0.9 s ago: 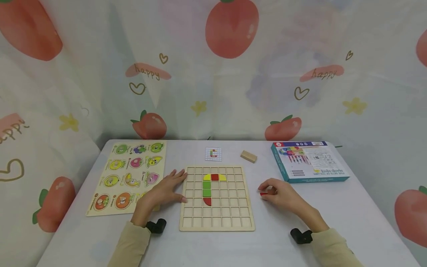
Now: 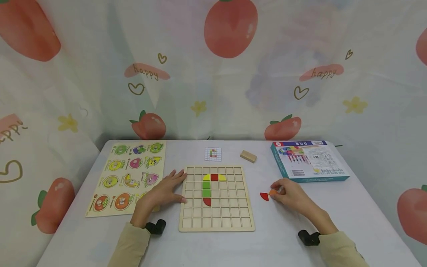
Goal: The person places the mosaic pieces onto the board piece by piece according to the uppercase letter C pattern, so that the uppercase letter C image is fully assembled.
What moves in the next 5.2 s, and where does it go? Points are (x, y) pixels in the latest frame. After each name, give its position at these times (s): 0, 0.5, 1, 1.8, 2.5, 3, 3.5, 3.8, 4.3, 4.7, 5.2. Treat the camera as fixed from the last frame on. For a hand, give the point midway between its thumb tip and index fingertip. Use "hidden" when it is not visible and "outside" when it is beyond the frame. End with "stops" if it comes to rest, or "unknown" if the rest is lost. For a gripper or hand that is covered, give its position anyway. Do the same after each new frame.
orange square mosaic tile: (273, 193) (272, 193) (255, 196) (231, 199) (216, 201) stops
right hand: (277, 192) (275, 191) (261, 191) (238, 196) (224, 200) (224, 202) (241, 197) (257, 196) (272, 193) stops

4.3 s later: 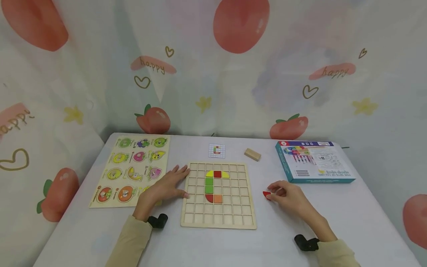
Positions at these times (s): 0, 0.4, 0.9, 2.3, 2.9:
red quarter-circle mosaic tile: (267, 194) (267, 195) (267, 195) (237, 196) hidden
right hand: (275, 193) (274, 195) (273, 195) (244, 193) unknown

